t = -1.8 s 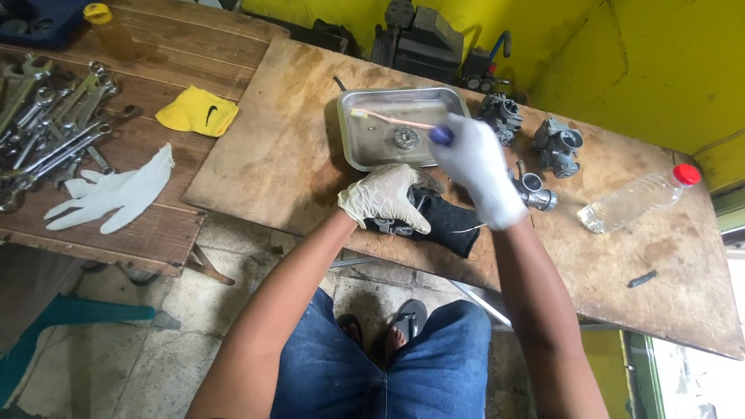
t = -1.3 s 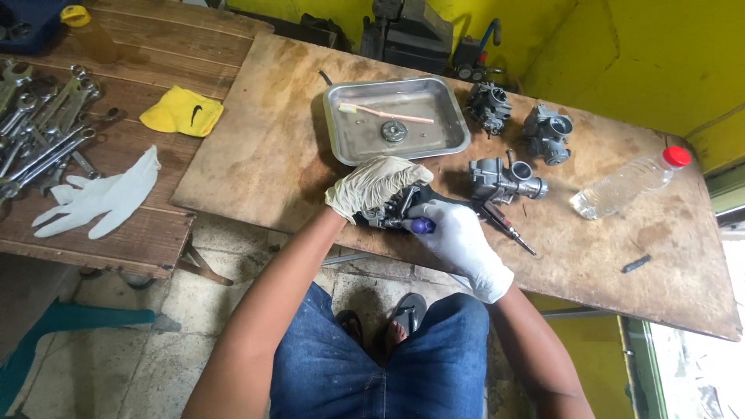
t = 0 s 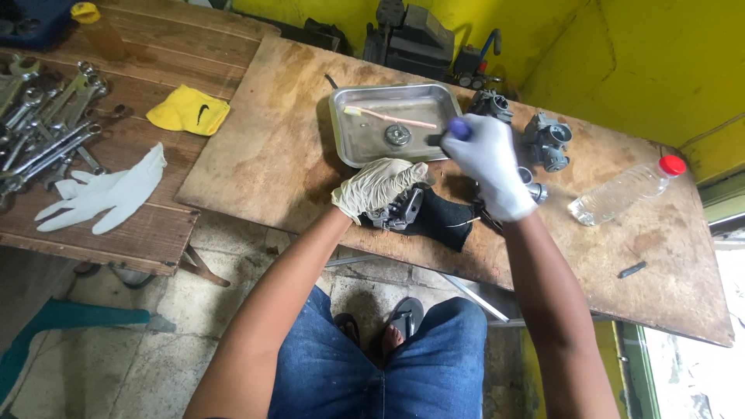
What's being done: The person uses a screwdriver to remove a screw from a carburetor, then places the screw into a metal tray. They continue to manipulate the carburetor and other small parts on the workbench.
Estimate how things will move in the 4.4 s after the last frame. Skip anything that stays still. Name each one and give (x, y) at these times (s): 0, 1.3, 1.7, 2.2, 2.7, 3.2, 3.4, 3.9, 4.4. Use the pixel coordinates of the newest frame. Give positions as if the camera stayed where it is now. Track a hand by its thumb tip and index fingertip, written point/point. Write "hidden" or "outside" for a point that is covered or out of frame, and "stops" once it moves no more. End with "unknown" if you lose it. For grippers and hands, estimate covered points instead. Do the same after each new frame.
purple-handled screwdriver: (459, 129) (492, 222) (465, 219) (434, 226) (438, 214) stops
small black carburetor part: (434, 140) (414, 149) stops
left hand: (429, 178)/(426, 191) (406, 139)/(420, 136) (441, 166)/(455, 148) (436, 184)/(438, 162) (454, 196)/(449, 173) (455, 193)/(450, 191) (455, 199)/(451, 200) (459, 215)/(457, 217) (468, 212)/(476, 204)
right hand: (443, 143)/(443, 139) (493, 216)/(472, 198) (452, 198)/(465, 174) (425, 201)/(441, 161) (444, 201)/(472, 152) (439, 211)/(449, 168) (437, 220)/(443, 172) (437, 265)/(440, 185) (500, 265)/(468, 179)

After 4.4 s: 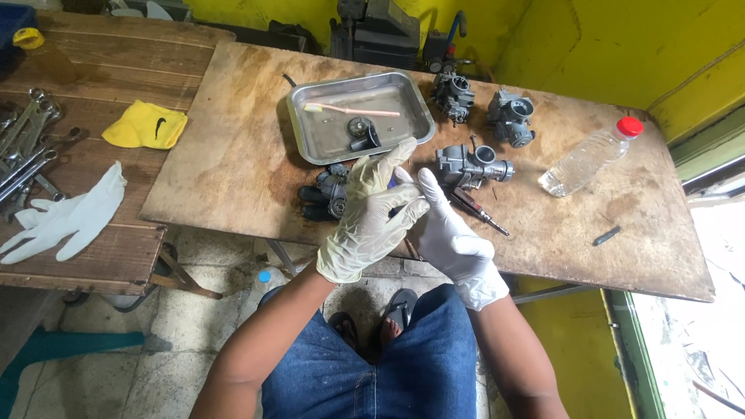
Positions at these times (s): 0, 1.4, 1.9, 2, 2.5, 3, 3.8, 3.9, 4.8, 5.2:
left hand: (426, 197)/(433, 188) (479, 270)/(469, 230) (452, 239)/(456, 238) (457, 251)/(460, 250) (474, 304)/(470, 296) (467, 279)/(457, 285) (438, 270)/(439, 276) (446, 288)/(447, 293) (446, 317)/(441, 286) (383, 281)/(365, 252)
right hand: (458, 247)/(421, 164) (486, 109)/(458, 80) (466, 125)/(457, 78) (437, 131)/(456, 81) (496, 130)/(447, 90) (568, 169)/(528, 85) (609, 232)/(585, 116) (619, 228)/(604, 122) (424, 210)/(430, 185) (413, 219)/(419, 193)

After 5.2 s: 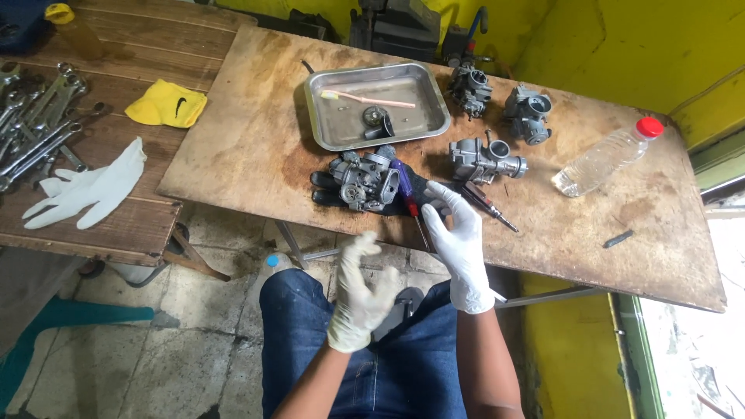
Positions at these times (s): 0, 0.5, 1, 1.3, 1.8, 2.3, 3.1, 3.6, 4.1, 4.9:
purple-handled screwdriver: (409, 196) (407, 195) (424, 176) (434, 156) (400, 168) (421, 182) (515, 168) (499, 165) (501, 166) (481, 168)
grey metal carburetor: (367, 180) (367, 180) (367, 180) (367, 180) (368, 185) (384, 189) (414, 182) stops
left hand: (388, 267)/(372, 237) (350, 209)/(315, 182) (339, 210)/(315, 177) (353, 206)/(330, 170) (382, 218)/(360, 161) (392, 220)/(392, 162) (408, 204)/(427, 163) (413, 204)/(431, 164) (412, 205)/(430, 165) (407, 207)/(425, 168)
right hand: (422, 208)/(428, 182) (404, 216)/(414, 188) (422, 192)/(435, 158) (424, 166)/(425, 149) (390, 183)/(400, 179) (410, 195)/(416, 185) (588, 171)/(524, 160) (559, 161)/(493, 162) (561, 166)/(496, 168) (547, 172)/(491, 170)

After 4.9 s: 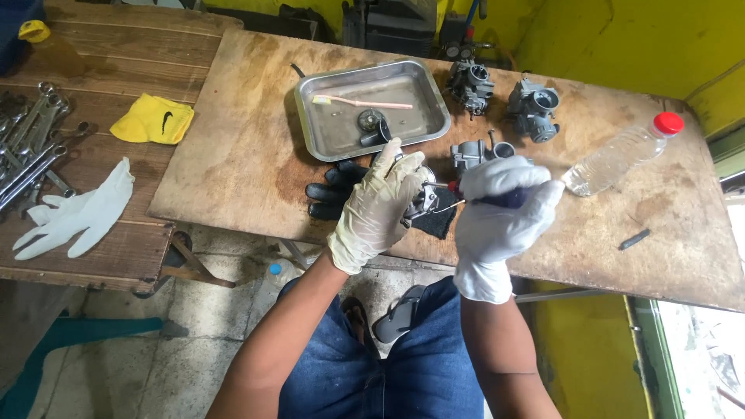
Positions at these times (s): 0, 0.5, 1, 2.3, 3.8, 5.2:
purple-handled screwdriver: (487, 194) (449, 186) (447, 193) (464, 190) (460, 191) (473, 203)
left hand: (409, 218)/(426, 178) (400, 224)/(420, 178) (421, 212)/(430, 175) (408, 187)/(415, 178) (415, 195)/(424, 171) (410, 202)/(420, 178)
right hand: (561, 191)/(497, 189) (533, 179)/(481, 201) (515, 168)/(483, 211) (444, 183)/(475, 167) (444, 189)/(478, 163) (483, 199)/(499, 175)

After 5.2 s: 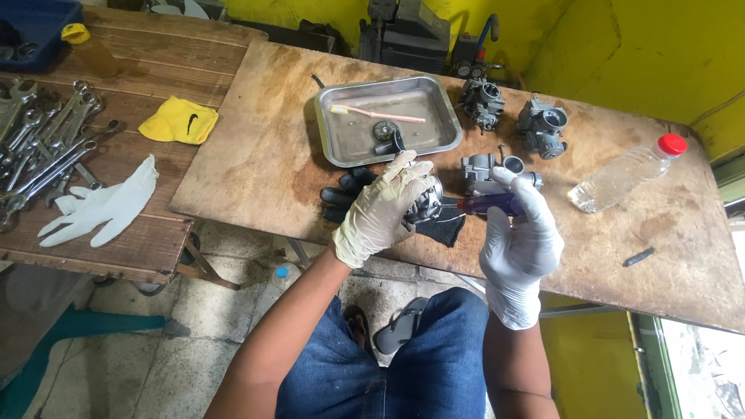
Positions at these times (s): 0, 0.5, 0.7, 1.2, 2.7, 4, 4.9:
purple-handled screwdriver: (484, 205) (484, 209) (490, 216) (470, 225) (474, 214) (492, 241) (485, 264)
grey metal carburetor: (421, 200) (423, 200) (422, 201) (421, 202) (426, 199) (421, 207) (423, 217)
left hand: (421, 207)/(432, 184) (420, 191)/(435, 183) (419, 192)/(431, 184) (419, 196)/(427, 186) (426, 224)/(440, 182) (415, 233)/(428, 189) (410, 204)/(439, 196)
right hand: (494, 202)/(510, 179) (483, 204)/(512, 188) (493, 212)/(519, 196) (527, 221)/(487, 246) (496, 236)/(504, 270) (461, 231)/(470, 243) (548, 295)/(500, 309)

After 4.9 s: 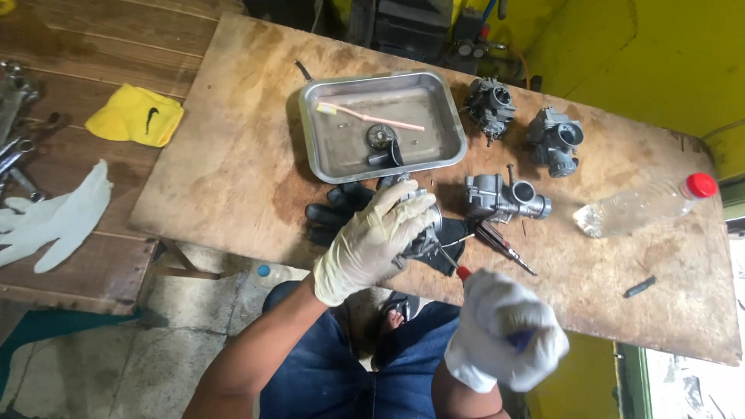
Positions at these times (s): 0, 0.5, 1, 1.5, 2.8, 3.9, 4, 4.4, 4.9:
purple-handled screwdriver: (480, 291) (475, 309) (458, 263) (475, 245) (468, 231) (496, 238) (513, 242) (501, 227) (498, 226)
grey metal carburetor: (418, 232) (426, 245) (416, 220) (416, 210) (416, 204) (416, 206) (415, 205) (411, 208) (410, 211)
left hand: (405, 217)/(435, 211) (430, 239)/(445, 227) (413, 212)/(435, 205) (424, 200)/(429, 192) (407, 233)/(427, 185) (421, 230)/(425, 186) (432, 222)/(433, 183) (400, 216)/(422, 184) (397, 221)/(418, 178)
right hand: (543, 329)/(493, 339) (471, 376)/(491, 386) (472, 302)/(476, 338) (457, 254)/(486, 238) (476, 238)/(490, 222) (505, 259)/(527, 259) (523, 258)/(544, 261) (423, 204)/(436, 199) (430, 205)/(433, 198)

